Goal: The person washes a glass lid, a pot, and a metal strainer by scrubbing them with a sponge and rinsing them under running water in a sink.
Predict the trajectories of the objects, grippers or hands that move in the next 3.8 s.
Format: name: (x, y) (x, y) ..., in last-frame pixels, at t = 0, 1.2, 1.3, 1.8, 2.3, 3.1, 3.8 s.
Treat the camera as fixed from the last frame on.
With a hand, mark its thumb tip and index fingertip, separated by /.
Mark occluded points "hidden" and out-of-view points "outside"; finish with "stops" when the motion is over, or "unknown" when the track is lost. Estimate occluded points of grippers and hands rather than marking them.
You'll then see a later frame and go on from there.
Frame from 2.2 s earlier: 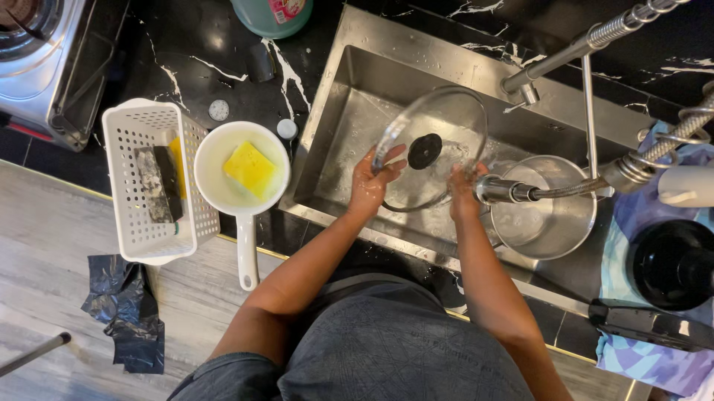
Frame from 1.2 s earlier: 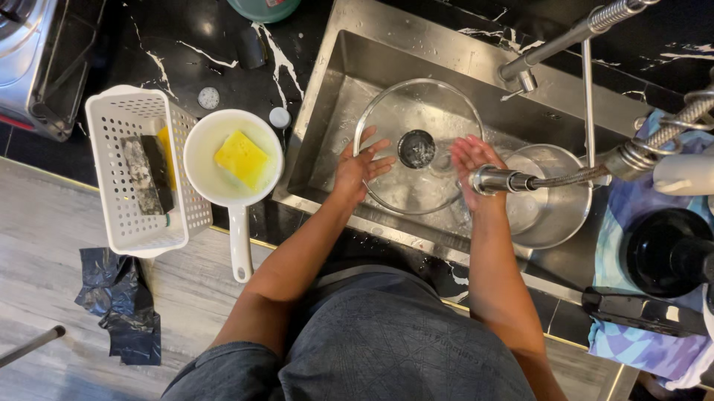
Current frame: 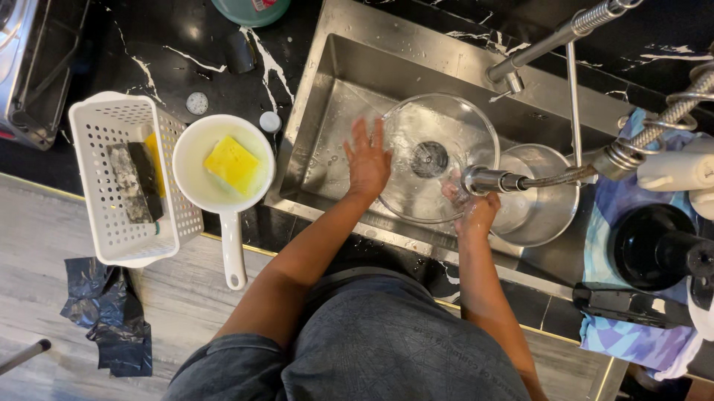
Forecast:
glass lid with black knob: (435, 158) (437, 169) (428, 170) (413, 174) (416, 175) (420, 186) (432, 171)
left hand: (389, 150)/(376, 118) (387, 179)/(393, 153) (400, 163)/(397, 132) (430, 149)/(437, 120) (464, 163)/(436, 137) (445, 193)/(444, 181) (385, 132)/(390, 127)
right hand: (473, 178)/(472, 172) (481, 190)/(473, 183) (476, 190)/(465, 185) (462, 193)/(449, 187) (427, 196)/(440, 188) (444, 189)/(456, 174) (488, 184)/(481, 177)

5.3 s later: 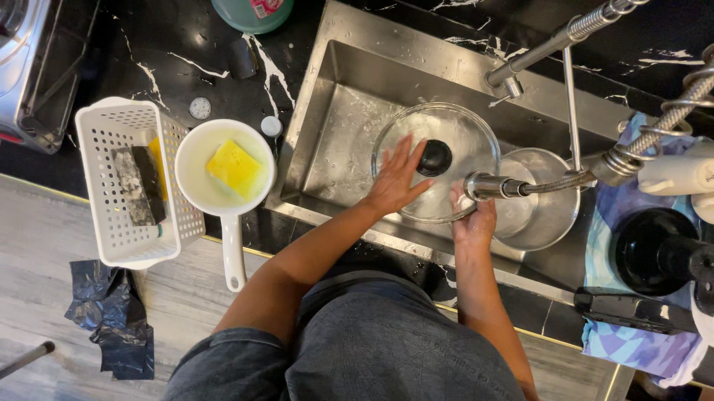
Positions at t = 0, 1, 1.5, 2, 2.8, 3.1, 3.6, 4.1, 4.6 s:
glass lid with black knob: (435, 162) (404, 158) (434, 164) (427, 167) (439, 160) (442, 166) (413, 172) (410, 176) (424, 152)
left hand: (429, 182)/(420, 142) (380, 156)/(378, 145) (384, 158)/(391, 156) (434, 156)/(423, 115) (444, 233)/(453, 215) (387, 164)/(386, 157) (455, 173)/(472, 150) (424, 122)/(427, 118) (382, 163)/(387, 133)
right hand: (483, 191)/(481, 183) (458, 163)/(458, 165) (479, 178)/(480, 168) (473, 191)/(470, 185) (482, 177)/(486, 170) (488, 183)/(485, 176) (456, 191)/(457, 176) (457, 187)/(451, 179) (464, 169)/(463, 169)

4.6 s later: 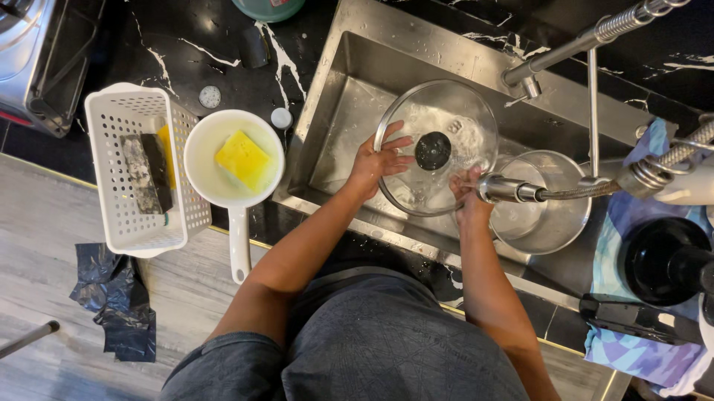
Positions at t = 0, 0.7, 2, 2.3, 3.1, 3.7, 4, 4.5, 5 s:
glass lid with black knob: (436, 148) (422, 139) (430, 168) (450, 155) (439, 157) (418, 159) (424, 97) (489, 11) (543, 26)
left hand: (393, 157)/(400, 127) (380, 151)/(385, 123) (417, 202)/(426, 191) (437, 177)/(431, 169) (385, 138)/(386, 141) (371, 125)/(371, 141) (380, 72)/(373, 90) outside/(423, 2) outside
right hand: (476, 167)/(475, 167) (461, 163)/(474, 154) (492, 172)/(482, 175) (454, 174)/(450, 167) (493, 186)/(486, 180) (481, 170)/(476, 167) (441, 180)/(436, 178) (468, 213)/(490, 206) (467, 213)/(481, 212)

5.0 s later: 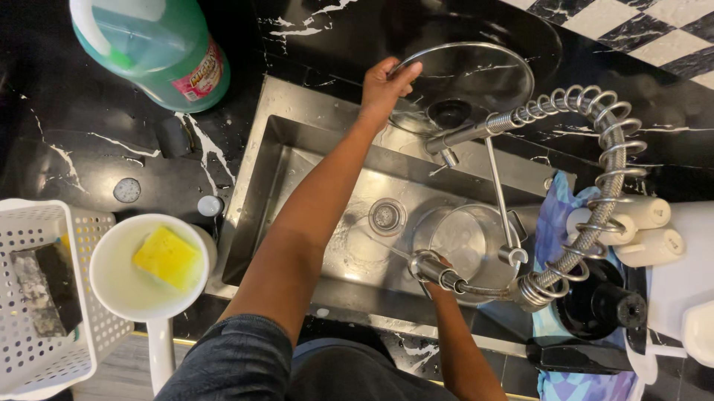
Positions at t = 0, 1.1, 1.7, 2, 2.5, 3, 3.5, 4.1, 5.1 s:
glass lid with black knob: (457, 92) (417, 115) stops
steel two-handled pot: (469, 251) (382, 230) (362, 241) (369, 245) (361, 237) (361, 237) (361, 237) (365, 200) (342, 227)
small black scouring pad: (174, 137) (174, 137) (174, 137) (174, 137) (174, 137) (220, 150) (225, 136) (410, 190) hidden
left hand: (420, 65)/(408, 78) (351, 215)/(353, 208) (373, 266)/(374, 257) (330, 277)/(325, 258) (261, 270)/(239, 240) (223, 283)/(215, 258) (198, 273)/(196, 241) (315, 222)/(308, 226) (340, 285)/(334, 282)
right hand: (419, 260)/(432, 257) (380, 225)/(378, 219) (418, 171)/(423, 154) (452, 153)/(460, 150) (380, 226)/(383, 217) (220, 155)/(223, 143) (233, 142)/(241, 126) (415, 189)/(426, 182) (360, 226)/(360, 222)

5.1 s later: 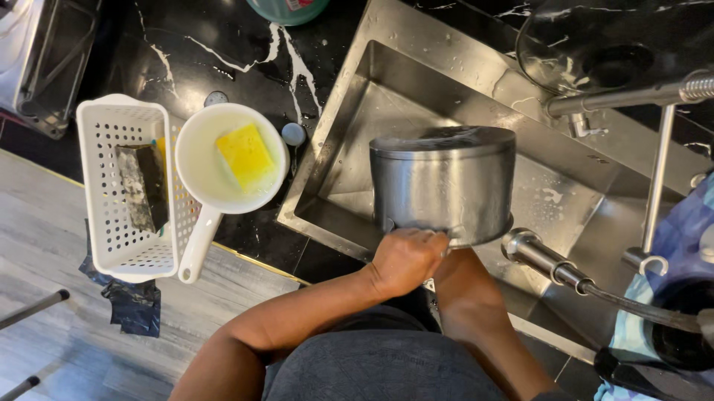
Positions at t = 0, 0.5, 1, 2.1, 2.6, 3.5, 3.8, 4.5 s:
steel two-handled pot: (443, 185) (440, 193) (431, 175) (356, 255) stops
white plastic dipper with yellow sponge: (231, 158) (231, 158) (231, 158) (231, 158) (266, 156) (405, 190) (420, 200) (271, 95)
small black scouring pad: hidden hidden (514, 182) (416, 144) (407, 160) (391, 187) (395, 195) (400, 209)
left hand: (440, 253)/(437, 249) (423, 275)/(422, 274) (384, 160)/(365, 167) (235, 205)/(192, 185) (269, 223)/(250, 192) (352, 260)/(369, 222) (381, 256)/(387, 223) (280, 185)/(280, 177)
right hand: (448, 182)/(449, 179) (449, 190)/(447, 188) (511, 181)/(506, 179) (417, 152)/(428, 136) (325, 197)/(315, 188) (383, 193)/(384, 174) (428, 181)/(431, 178) (404, 209)/(406, 203)

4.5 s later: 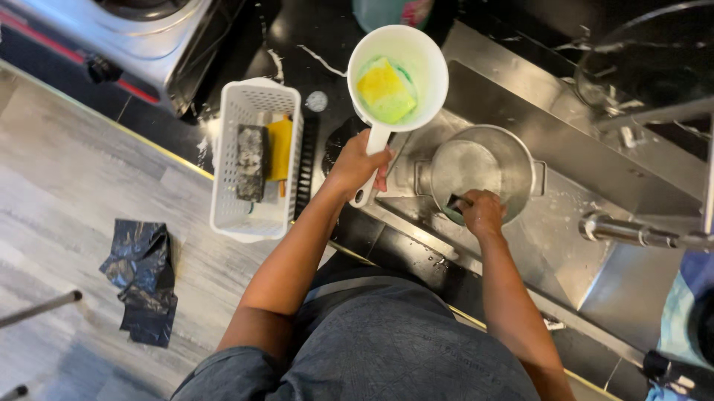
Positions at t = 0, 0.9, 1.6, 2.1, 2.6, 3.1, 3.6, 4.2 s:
steel two-handled pot: (481, 176) (479, 180) (486, 152) (488, 140) (489, 145) (491, 151) (488, 148) (485, 148)
white plastic dipper with yellow sponge: (397, 80) (352, 92) stops
small black scouring pad: (457, 204) (501, 204) (480, 178) hidden hidden hidden hidden hidden
left hand: (390, 155)/(387, 150) (437, 163)/(420, 153) (479, 150)/(468, 129) (477, 157)/(464, 126) (484, 161)/(486, 134) (489, 160)/(491, 131) (483, 158)/(486, 130) (478, 156)/(480, 129)
right hand: (460, 205)/(462, 199) (507, 206)/(510, 194) (487, 184)/(479, 173) (420, 195)/(422, 181) (440, 188)/(449, 166) (427, 191)/(435, 171) (439, 198)/(438, 197) (448, 210)/(432, 212)

